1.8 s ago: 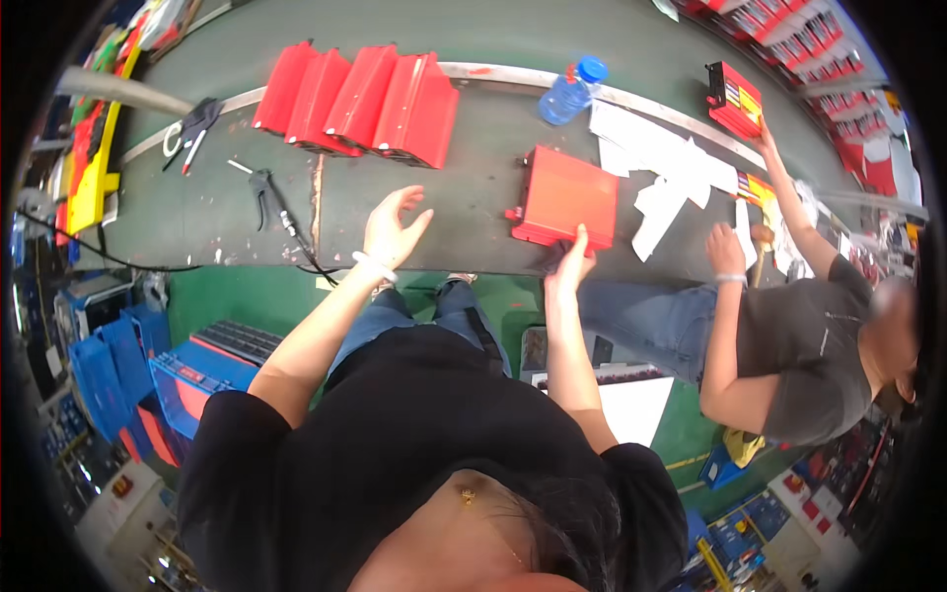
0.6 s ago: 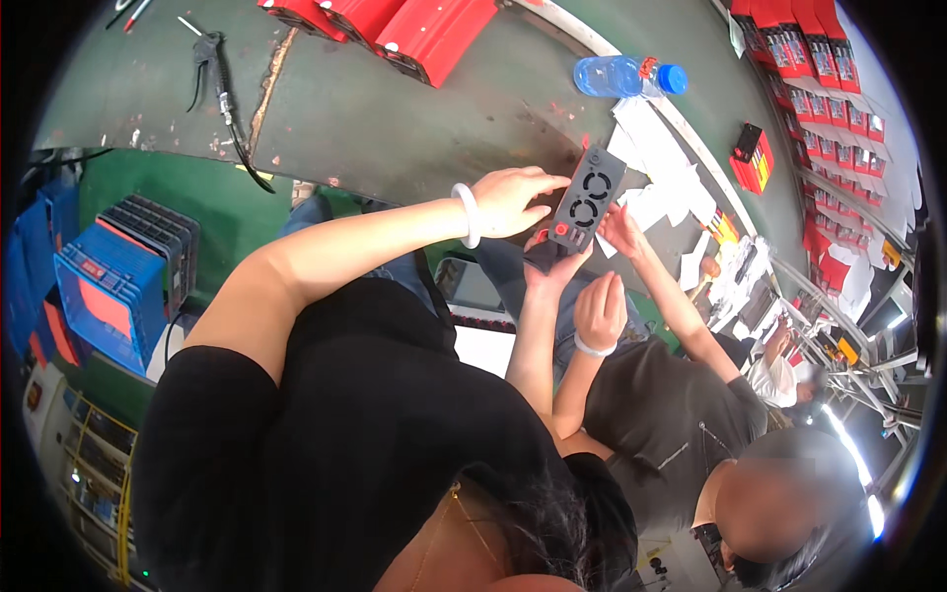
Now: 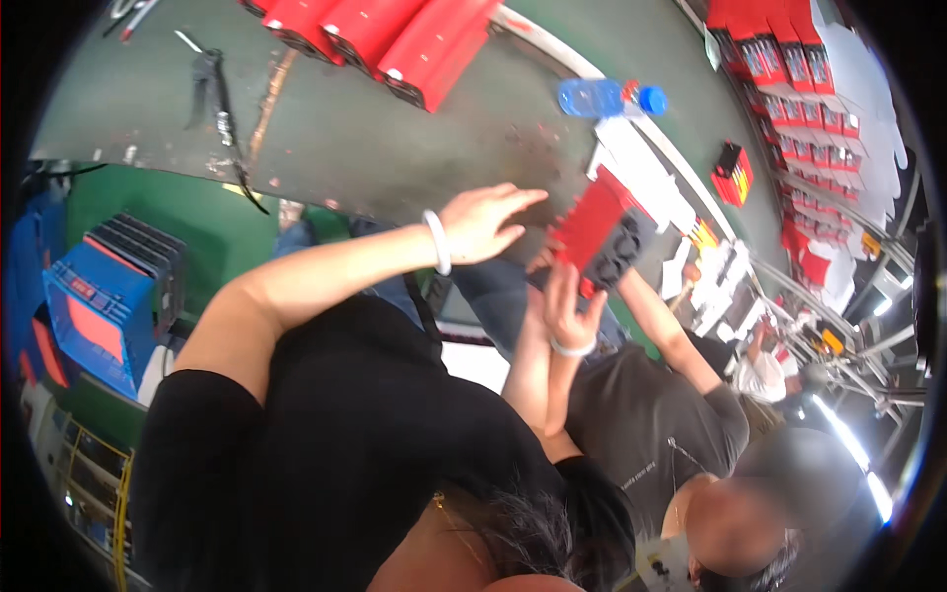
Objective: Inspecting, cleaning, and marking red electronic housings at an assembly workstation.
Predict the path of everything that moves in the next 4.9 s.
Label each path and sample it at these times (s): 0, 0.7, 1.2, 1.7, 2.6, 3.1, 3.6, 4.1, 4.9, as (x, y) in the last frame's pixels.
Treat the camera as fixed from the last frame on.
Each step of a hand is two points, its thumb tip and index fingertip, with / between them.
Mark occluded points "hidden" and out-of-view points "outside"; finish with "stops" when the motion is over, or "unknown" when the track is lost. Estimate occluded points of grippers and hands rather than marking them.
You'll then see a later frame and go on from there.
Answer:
red inverter housing: (601, 234) (512, 412) stops
red inverter housing: (436, 53) (451, 48) (312, 258) (220, 328) (179, 203) (147, 176) (147, 154) (142, 184) (148, 191)
dark gray wiping cloth: hidden hidden hidden (228, 238) (335, 251) (208, 130) (205, 298) (220, 204) (276, 131)
left hand: (517, 229)/(545, 194) (350, 194)/(352, 155) (281, 218)/(311, 105) (209, 323)/(217, 237) (134, 208)/(168, 183) (111, 186)/(152, 149) (113, 168)/(153, 139) (105, 188)/(145, 148) (110, 195)/(147, 161)
right hand: (591, 280)/(569, 254) (473, 34)/(490, 44) (376, 200)/(365, 186) (246, 260)/(225, 227) (351, 250)/(351, 229) (209, 138)/(206, 130) (213, 303)/(212, 300) (221, 178)/(239, 162) (289, 125)/(294, 97)

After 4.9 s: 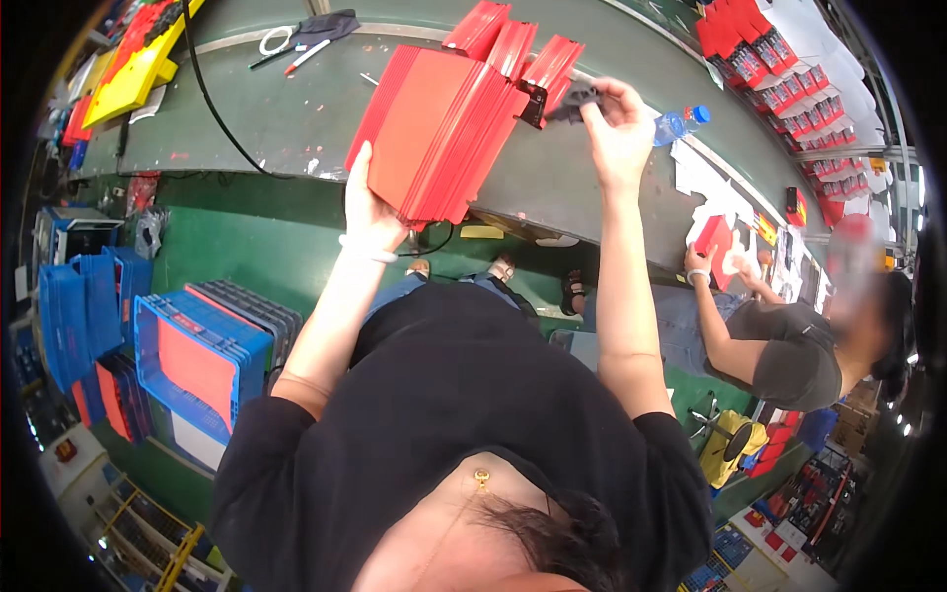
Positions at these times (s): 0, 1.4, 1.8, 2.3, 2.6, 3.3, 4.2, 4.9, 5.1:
red inverter housing: (436, 136) (456, 95) (453, 92) (464, 111) (485, 140) (475, 154) (460, 149) (457, 141) (469, 150)
dark gray wiping cloth: (574, 104) (462, 246) (473, 157) (626, 133) (577, 115) (479, 140) (504, 105) (579, 157) (570, 191)
left hand: (364, 144)/(403, 133) (384, 102)/(423, 95) (389, 101)/(426, 92) (449, 148)/(415, 104) (471, 186)/(440, 124) (476, 193)/(457, 136) (457, 188)/(432, 134) (413, 142)/(409, 122) (403, 142)/(422, 137)
right hand: (584, 101)/(591, 87) (488, 212)/(471, 204) (480, 160)/(481, 150) (613, 121)/(615, 116) (591, 119)/(595, 106) (495, 153)/(494, 143) (512, 140)/(495, 124) (584, 138)/(578, 130) (601, 151)/(556, 150)

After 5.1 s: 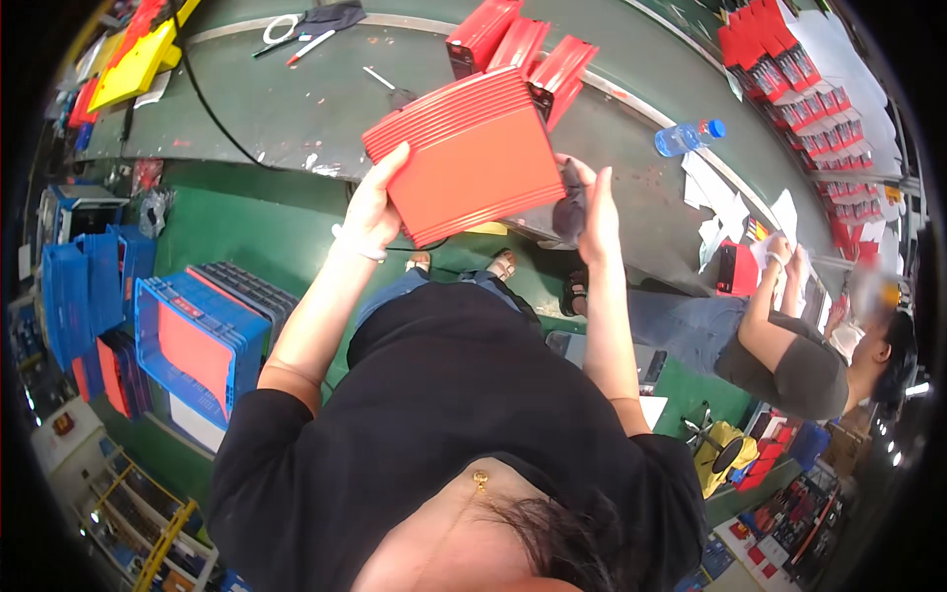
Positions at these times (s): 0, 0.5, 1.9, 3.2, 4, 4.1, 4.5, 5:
red inverter housing: (466, 157) (485, 173) (597, 203) (653, 200) (665, 196) stops
red inverter housing: (561, 78) (561, 78) (561, 78) (561, 78) (578, 91) (584, 114) (538, 252) (466, 290)
dark gray wiping cloth: (570, 204) (576, 254) hidden hidden hidden hidden hidden (447, 217)
left hand: (398, 146)/(419, 139) (405, 157)/(443, 150) (601, 138)/(593, 159) (560, 182)/(557, 203) (475, 192)/(486, 202) (483, 193)/(477, 185) (511, 262)/(526, 209) (471, 284)/(468, 235)
right hand: (606, 165)/(559, 160) (581, 211)/(564, 197) (622, 215)/(592, 207) (686, 209)/(671, 216) (586, 90)/(588, 96) (603, 113)/(601, 117) (592, 211)/(578, 210) (470, 211)/(467, 195)

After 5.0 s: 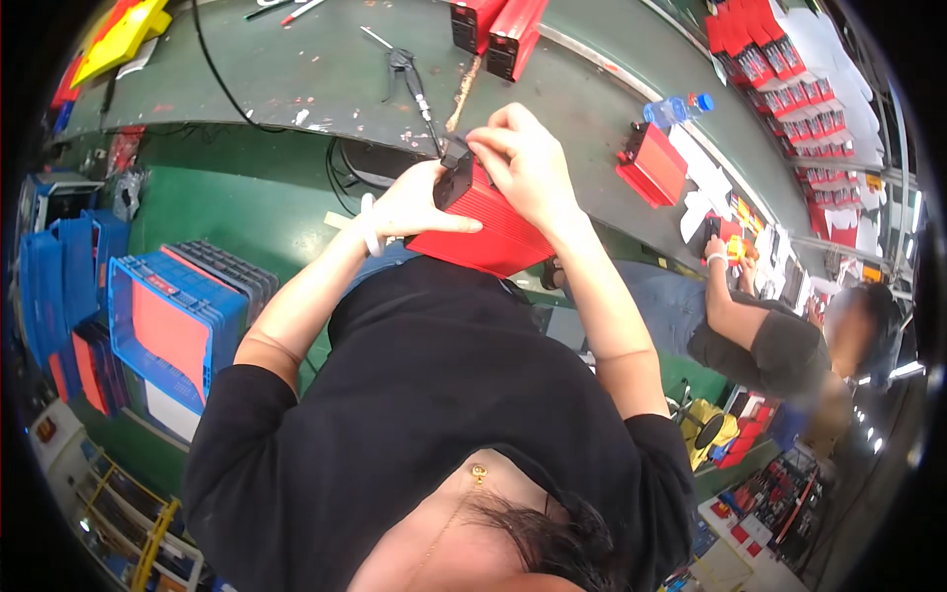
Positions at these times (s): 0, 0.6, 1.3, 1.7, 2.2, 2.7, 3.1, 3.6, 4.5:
red inverter housing: (485, 219) (473, 204) (445, 113) (426, 101) (433, 70) (411, 43) (367, 62) (259, 176) (203, 229)
dark gray wiping cloth: (456, 157) (496, 123) (537, 91) (490, 125) (544, 34) (415, 161) (518, 137) hidden hidden
black air blow gun: (402, 70) (402, 70) hidden hidden hidden hidden hidden (410, 68) (318, 202)
left hand: (477, 228)/(470, 183) (446, 207)/(444, 170) (385, 114)/(413, 113) (374, 102)/(403, 100) (359, 82)/(402, 75) (339, 66)/(384, 57) (291, 101)/(338, 80) (220, 233)/(247, 201) (180, 278)/(197, 246)
right hand: (480, 152)/(478, 136) (594, 212)/(587, 209) (534, 108)/(538, 99) (475, 155)/(474, 151) (546, 41)/(552, 32) (444, 157)/(443, 152) (502, 98)/(503, 115) (410, 79)/(432, 70) (352, 214)/(344, 200)

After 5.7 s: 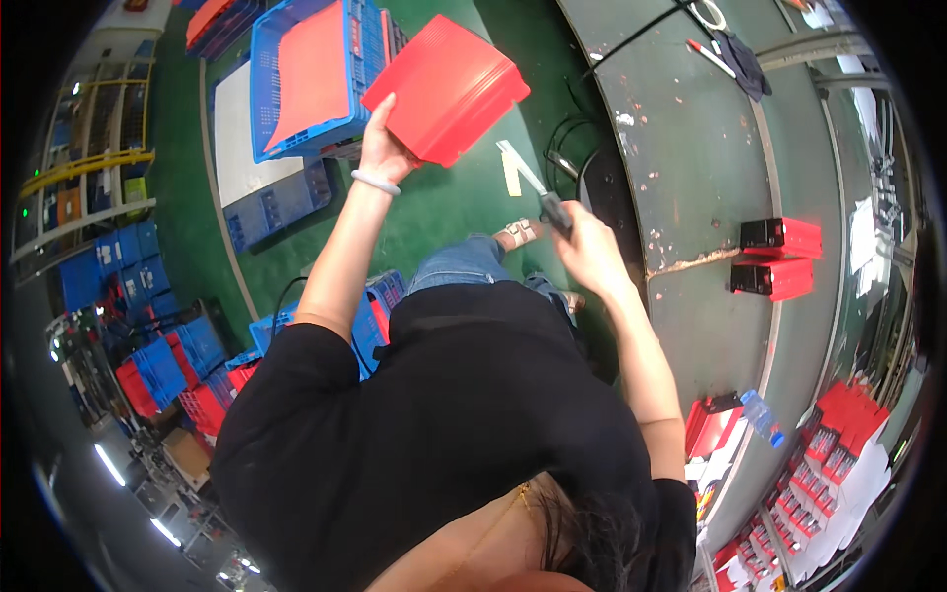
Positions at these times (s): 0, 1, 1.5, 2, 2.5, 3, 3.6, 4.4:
red inverter housing: (445, 90) (485, 127) (484, 134) (518, 159) (564, 186) (623, 200) (712, 239) (748, 347)
dark gray wiping cloth: hidden hidden hidden hidden (668, 197) (732, 292) (654, 274) (768, 401)
black air blow gun: (556, 213) (540, 227) (573, 230) (725, 164) (714, 173) stops
left hand: (390, 93)/(419, 91) (467, 155)/(451, 121) (462, 166)/(450, 129) (487, 200)/(479, 135) (530, 212)/(534, 152) (586, 165)/(594, 174) (690, 206)/(690, 205) (759, 311)/(751, 324)
right hand: (551, 239)/(555, 221) (536, 248)/(539, 224) (570, 251)/(568, 233) (711, 154)/(715, 167) (694, 193)/(703, 178) (745, 285)/(757, 289) (625, 309)/(636, 300) (752, 404)/(763, 410)

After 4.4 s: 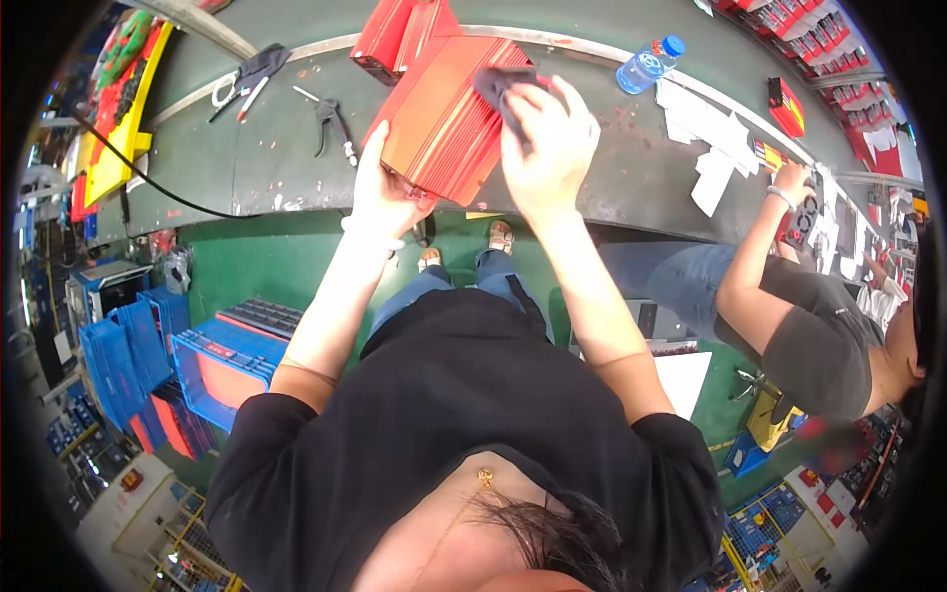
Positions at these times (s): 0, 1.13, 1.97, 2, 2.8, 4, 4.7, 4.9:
red inverter housing: (448, 118) (541, 142) (557, 135) (558, 135) (617, 159) (643, 166) (633, 153) (633, 153)
red inverter housing: (426, 30) (426, 30) (426, 30) (426, 30) (426, 30) (426, 30) (408, 85) (315, 190)
dark gray wiping cloth: (506, 92) hidden hidden hidden (618, 234) (655, 224) (569, 168) hidden
left hand: (382, 121)/(422, 115) (462, 157)/(482, 139) (444, 109)/(491, 117) (446, 107)/(493, 116) (588, 97)/(611, 139) (439, 95)/(392, 101) (421, 121)/(382, 115) (345, 223)/(308, 212)
right hand: (510, 119)/(516, 102) (557, 203)/(594, 189) (566, 200)/(601, 185) (568, 198)/(602, 184) (650, 194)/(619, 186) (682, 189)/(664, 192) (565, 134)/(560, 145) (411, 114)/(425, 112)

